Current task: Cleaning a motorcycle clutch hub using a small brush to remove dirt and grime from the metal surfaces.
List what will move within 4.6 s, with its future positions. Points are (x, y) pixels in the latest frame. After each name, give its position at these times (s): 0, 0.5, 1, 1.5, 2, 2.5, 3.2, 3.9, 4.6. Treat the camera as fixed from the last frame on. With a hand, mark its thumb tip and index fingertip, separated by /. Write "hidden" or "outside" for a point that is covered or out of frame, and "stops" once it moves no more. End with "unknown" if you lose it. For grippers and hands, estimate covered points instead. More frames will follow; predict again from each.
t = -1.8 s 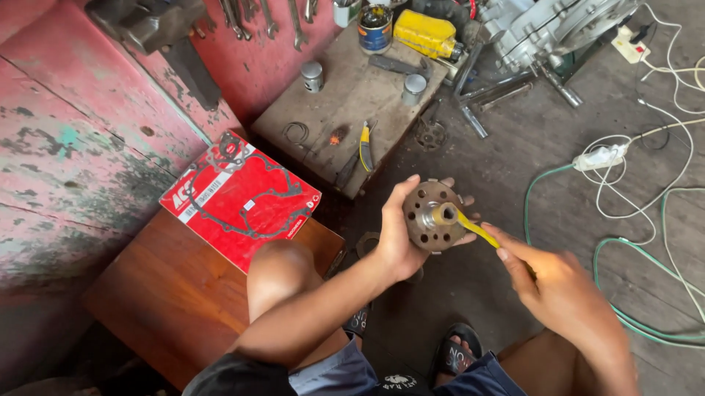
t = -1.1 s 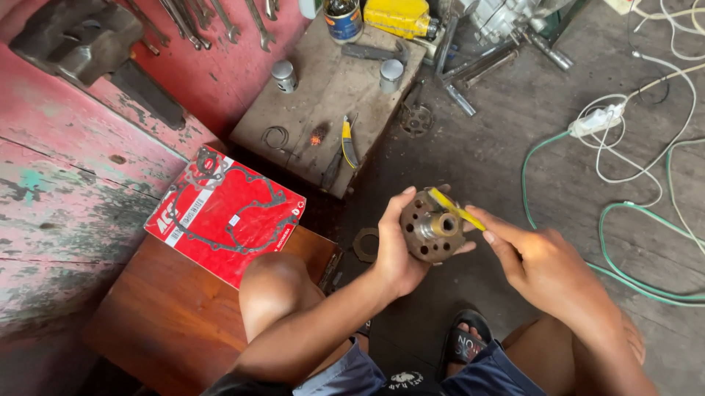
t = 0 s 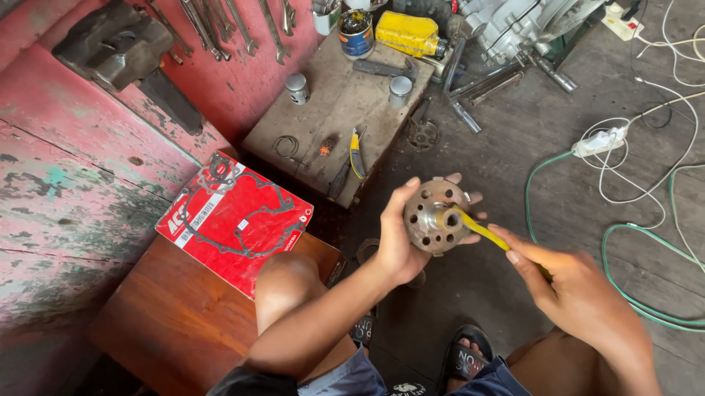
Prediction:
round perforated metal clutch hub: (436, 217) (428, 205) (435, 210) (425, 202) (422, 209) (427, 216) (411, 200) (401, 197) (410, 200)
small yellow brush: (495, 239) (475, 227) (441, 240) (440, 248) (437, 247) (435, 226) (427, 223) (419, 227) (463, 224)
left hand: (412, 182)/(459, 175) (393, 176)/(442, 159) (390, 176)/(453, 165) (376, 173)/(436, 156) (383, 192)/(422, 165) (406, 206)/(421, 174) (384, 187)/(400, 156) (378, 189)/(392, 158) (378, 167)/(420, 158)
right hand: (518, 264)/(492, 231) (494, 255)/(479, 219) (458, 267)/(439, 232) (463, 279)/(438, 240) (461, 282)/(440, 241) (457, 262)/(436, 216) (441, 251)/(429, 223) (442, 274)/(430, 241) (490, 250)/(482, 234)

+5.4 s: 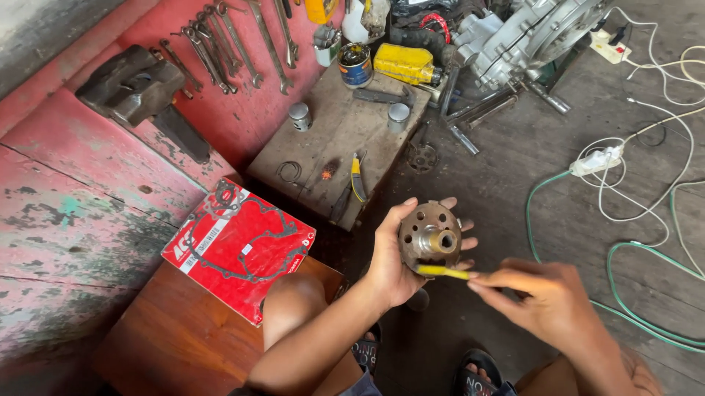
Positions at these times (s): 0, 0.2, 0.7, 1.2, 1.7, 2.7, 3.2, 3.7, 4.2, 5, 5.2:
round perforated metal clutch hub: (430, 236) (431, 238) (432, 241) (432, 240) (432, 242) (444, 250) (440, 248) (440, 247) (437, 248) (442, 253) (443, 252)
small yellow brush: (467, 275) (490, 261) (478, 266) (466, 272) (492, 262) (483, 269) (476, 268) (490, 259) (464, 271) (488, 266) (471, 270)
left hand: (410, 204)/(452, 200) (407, 203)/(452, 198) (409, 206)/(452, 202) (412, 207)/(452, 202) (408, 206)/(450, 201) (429, 216)/(469, 212) (424, 216)/(462, 209) (422, 214)/(461, 208) (420, 218)/(458, 210) (425, 221)/(463, 214) (424, 222)/(462, 214)
right hand: (481, 290)/(479, 281) (507, 276)/(506, 265) (489, 280)/(487, 271) (479, 288)/(476, 278) (508, 278)/(502, 266) (483, 273)/(490, 269) (478, 272)/(490, 266) (494, 265)/(510, 256) (468, 276)/(483, 269) (491, 269)/(507, 264) (475, 277)/(488, 265)

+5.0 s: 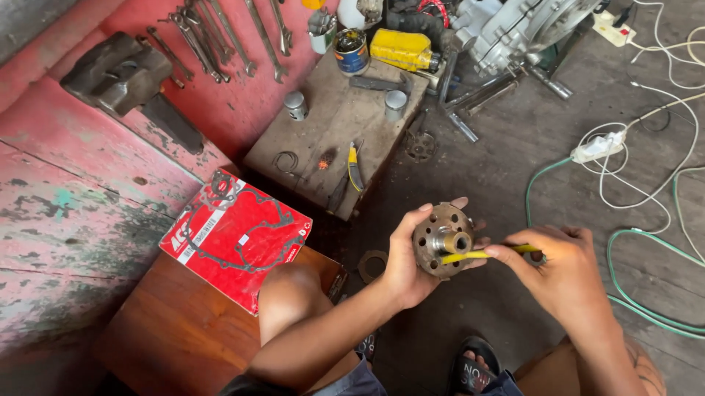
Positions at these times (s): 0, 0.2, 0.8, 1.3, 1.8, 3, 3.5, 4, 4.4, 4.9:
small yellow brush: (489, 253) (472, 257) (485, 259) (486, 260) (489, 259) (495, 254) (470, 263) (500, 260) (489, 264) (497, 257)
right hand: (492, 255)/(508, 250) (476, 264)/(489, 252) (490, 270)/(502, 256) (491, 270)/(505, 257) (499, 269)/(510, 254) (503, 264)/(515, 249) (476, 273)/(487, 256) (502, 260)/(520, 251) (494, 276)/(508, 259) (501, 262)/(515, 252)

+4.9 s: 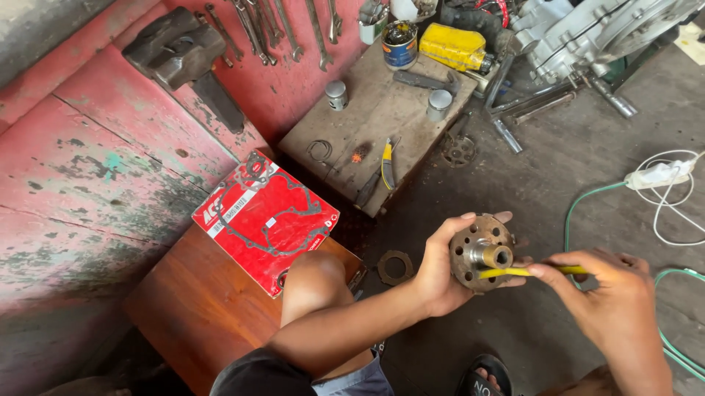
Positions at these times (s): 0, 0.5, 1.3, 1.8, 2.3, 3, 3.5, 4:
small yellow brush: (532, 271) (509, 266) (511, 269) (557, 258) (567, 260) (565, 263) (570, 256) (559, 255)
right hand: (536, 277)/(554, 268) (515, 275)/(528, 263) (525, 275)/(537, 263) (555, 263)/(570, 252) (574, 263)/(585, 258) (576, 262)/(591, 253) (576, 263)/(590, 255) (563, 261)/(575, 257)

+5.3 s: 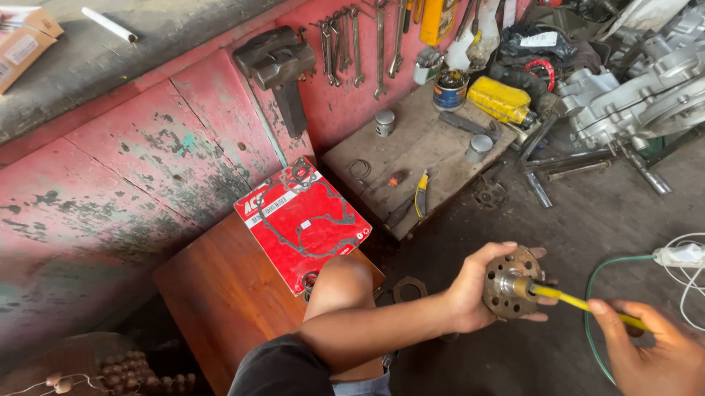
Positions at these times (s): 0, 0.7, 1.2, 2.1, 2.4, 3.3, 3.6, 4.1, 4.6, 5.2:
round perforated metal clutch hub: (512, 283) (512, 284) (513, 287) (509, 287) (509, 290) (508, 294) (509, 294) (507, 294) (513, 303) (516, 311)
small yellow brush: (587, 306) (597, 312) (594, 318) (576, 321) (587, 320) (565, 326) (570, 322) (555, 322) (569, 323) (565, 318)
left hand: (509, 249)/(545, 253) (506, 247)/(546, 253) (507, 248)/(548, 253) (507, 252)/(546, 255) (508, 256)/(545, 258) (509, 259)/(546, 265) (509, 260)/(546, 267) (507, 258)/(544, 265) (513, 266)/(554, 274) (522, 276)/(563, 289)
right hand: (595, 311)/(610, 309) (601, 319)/(622, 314) (599, 327)/(618, 326) (584, 327)/(603, 327) (589, 330)/(608, 326) (577, 332)/(592, 328) (578, 330)/(592, 326) (566, 329)/(579, 326) (584, 327)/(594, 322) (580, 324)/(598, 323)

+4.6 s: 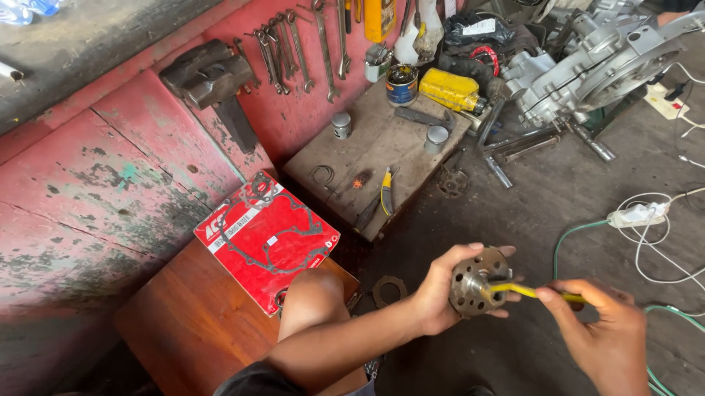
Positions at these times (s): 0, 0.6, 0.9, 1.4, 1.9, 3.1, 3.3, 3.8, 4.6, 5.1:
round perforated metal clutch hub: (479, 283) (482, 291) (488, 294) (488, 299) (484, 309) (490, 310) (485, 304) (464, 257) (457, 249) (453, 243)
small yellow brush: (534, 293) (530, 289) (541, 286) (522, 293) (502, 310) (507, 308) (531, 296) (499, 288) (496, 281) (495, 280)
left hand: (474, 247)/(514, 249) (482, 256)/(524, 261) (485, 260)/(527, 266) (489, 262)/(528, 264) (505, 273)/(516, 302) (506, 272)/(522, 300) (501, 266)/(526, 284) (443, 223)/(488, 215) (436, 221)/(478, 204) (433, 217)/(470, 199)
right hand: (549, 294)/(557, 288) (543, 293)/(559, 289) (547, 289)/(561, 290) (533, 294)/(548, 292) (509, 315)/(527, 308) (514, 309)/(528, 301) (536, 295)/(550, 293) (511, 290)/(506, 320) (512, 295)/(511, 326) (505, 296)/(506, 324)

